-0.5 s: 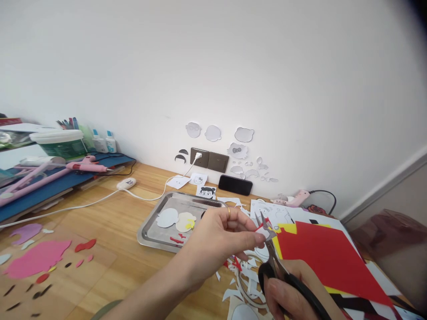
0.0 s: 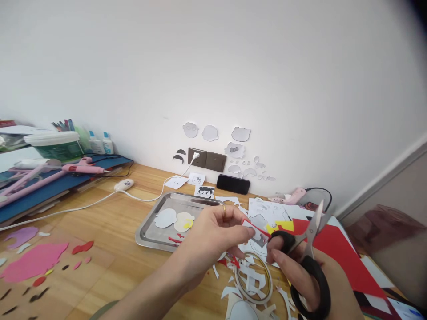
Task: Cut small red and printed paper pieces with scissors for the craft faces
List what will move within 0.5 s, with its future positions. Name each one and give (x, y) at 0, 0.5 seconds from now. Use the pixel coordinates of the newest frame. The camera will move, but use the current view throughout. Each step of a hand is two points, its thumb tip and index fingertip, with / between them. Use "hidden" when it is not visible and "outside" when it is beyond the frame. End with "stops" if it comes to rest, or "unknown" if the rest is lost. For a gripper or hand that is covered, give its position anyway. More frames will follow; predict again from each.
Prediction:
small red and printed paper piece: (256, 233) (263, 241)
left hand: (257, 230)/(253, 232) (272, 248)/(262, 242)
right hand: (269, 248)/(271, 258) (261, 256)/(264, 261)

